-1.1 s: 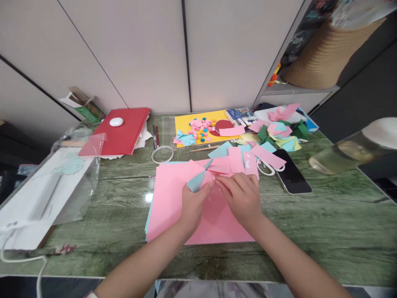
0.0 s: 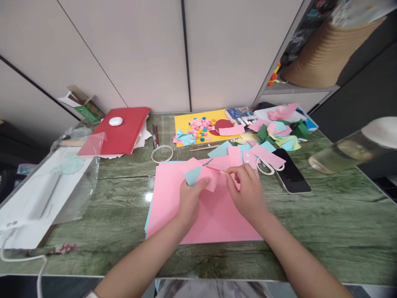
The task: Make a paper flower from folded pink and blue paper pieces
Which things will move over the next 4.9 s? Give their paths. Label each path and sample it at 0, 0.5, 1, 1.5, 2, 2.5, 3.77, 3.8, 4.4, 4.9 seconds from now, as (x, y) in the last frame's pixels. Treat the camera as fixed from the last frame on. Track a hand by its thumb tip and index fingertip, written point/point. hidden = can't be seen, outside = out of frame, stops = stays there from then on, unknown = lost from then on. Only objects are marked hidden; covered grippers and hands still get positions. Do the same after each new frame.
left hand: (210, 178)/(206, 175) (207, 176)/(206, 171) (213, 182)/(206, 172) (208, 182)/(201, 175) (210, 185)/(202, 185) (212, 187)/(206, 185) (204, 178)/(200, 199) (204, 178)/(200, 199) (206, 178)/(202, 198) (202, 176)/(207, 174)
right hand: (228, 176)/(227, 176) (228, 176)/(225, 168) (220, 185)/(217, 183) (215, 187)/(212, 186) (214, 189)/(210, 188) (214, 189)/(210, 189) (215, 190)/(210, 190) (215, 190)/(210, 190) (212, 188)/(210, 190) (215, 184)/(213, 185)

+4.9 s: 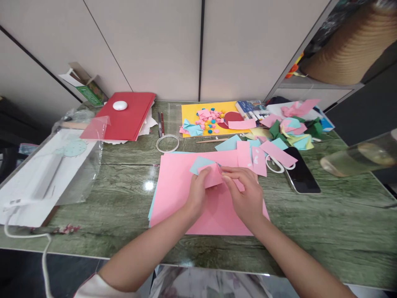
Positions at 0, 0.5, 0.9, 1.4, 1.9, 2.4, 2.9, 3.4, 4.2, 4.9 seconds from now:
pink and blue folded paper flower: (213, 171) (212, 167) (212, 166) (212, 167) (214, 166) (216, 167) (216, 165) (213, 162) (221, 159) (224, 161)
left hand: (211, 168)/(216, 167) (213, 169)/(214, 169) (215, 170)/(214, 174) (216, 171)/(215, 177) (217, 172)/(212, 183) (217, 172)/(217, 178) (217, 171)/(217, 179) (211, 164)/(210, 166) (226, 175)/(218, 174) (227, 177)/(223, 169)
right hand: (226, 178)/(223, 179) (224, 178)/(221, 178) (224, 180)/(221, 181) (223, 181)/(220, 181) (223, 181)/(221, 181) (224, 179)/(221, 177) (221, 181)/(217, 179) (226, 179)/(223, 174) (231, 170)/(238, 152) (230, 173)/(242, 152)

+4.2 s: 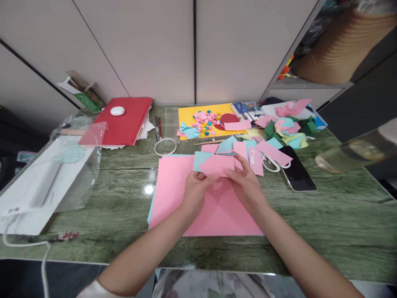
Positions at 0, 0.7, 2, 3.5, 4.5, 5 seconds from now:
pink and blue folded paper flower: (216, 161) (220, 162) (217, 161) (209, 165) stops
thin white tape roll: (165, 147) (165, 147) (165, 147) (215, 162) (209, 162) (208, 162)
left hand: (222, 176)/(214, 176) (222, 178)/(219, 170) (212, 170)/(206, 159) (222, 182)/(224, 178) (219, 180)/(221, 176) (217, 181)/(219, 179)
right hand: (227, 171)/(233, 153) (226, 174)/(237, 153) (239, 157)/(248, 146) (232, 178)/(230, 175) (234, 177)/(228, 167) (227, 179)/(227, 179)

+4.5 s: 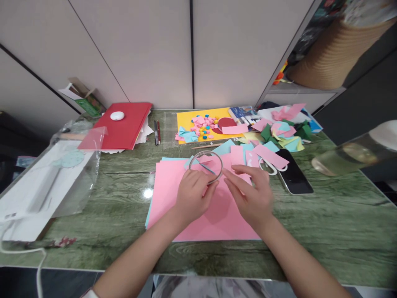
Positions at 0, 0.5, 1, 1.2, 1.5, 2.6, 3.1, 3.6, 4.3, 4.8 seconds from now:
pink and blue folded paper flower: (207, 167) (207, 167) (207, 167) (204, 171) (206, 168) (204, 169) (199, 165) (200, 164) (199, 164) (203, 163)
thin white tape roll: (205, 166) (204, 166) (174, 151) (182, 155) stops
left hand: (215, 184)/(218, 180) (213, 184)/(215, 183) (185, 157)/(185, 156) (186, 162)/(189, 161) (184, 164)/(192, 160) (209, 178)/(197, 183) (203, 176)/(193, 181) (206, 175)/(197, 177) (206, 175)/(199, 177) (207, 175)/(197, 181)
right hand: (230, 180)/(223, 171) (223, 182)/(223, 183) (218, 180)/(224, 159) (217, 177)/(221, 158) (217, 170)/(226, 149) (209, 207)/(207, 187) (204, 198)/(204, 175) (208, 195)/(206, 171) stops

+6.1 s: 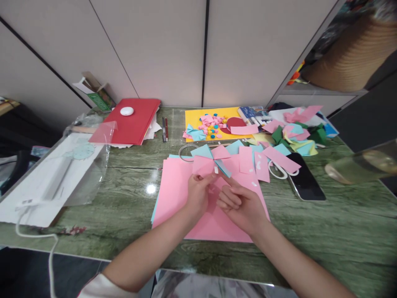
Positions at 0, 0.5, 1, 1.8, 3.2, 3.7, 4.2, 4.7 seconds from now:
pink and blue folded paper flower: (213, 162) (213, 161) (212, 163) (212, 163) (209, 167) (212, 165) (219, 168) (227, 172)
left hand: (218, 175)/(208, 181) (217, 177)/(208, 181) (215, 172)/(213, 180) (216, 172)/(214, 176) (213, 172)/(212, 180) (212, 167)/(210, 163) (223, 176)/(221, 176) (228, 183)/(222, 188)
right hand: (228, 190)/(223, 177) (228, 189)/(221, 178) (230, 190)/(225, 179) (230, 188)/(224, 178) (222, 191)/(214, 175) (221, 191)/(215, 179) (222, 183)/(226, 191) (229, 179)/(228, 180)

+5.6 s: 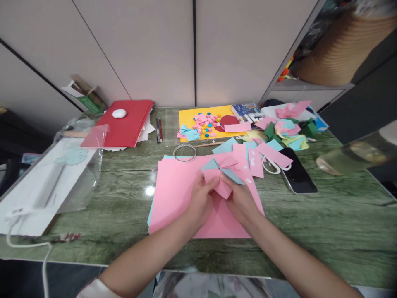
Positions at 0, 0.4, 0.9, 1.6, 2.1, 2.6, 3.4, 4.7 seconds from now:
pink and blue folded paper flower: (221, 173) (220, 174) (221, 170) (225, 168) (224, 169) (223, 172) (220, 171) (223, 163)
left hand: (219, 177)/(216, 167) (217, 176)/(214, 165) (217, 175)/(214, 168) (216, 176)/(219, 170) (214, 177)/(217, 175) (213, 176)/(215, 175) (208, 168)/(210, 170) (218, 172)/(220, 176)
right hand: (222, 175)/(221, 169) (221, 175)/(220, 170) (220, 177)/(218, 171) (225, 176)/(226, 179) (225, 176)/(220, 175) (226, 176)/(224, 183) (224, 176)/(223, 183) (228, 177)/(232, 181)

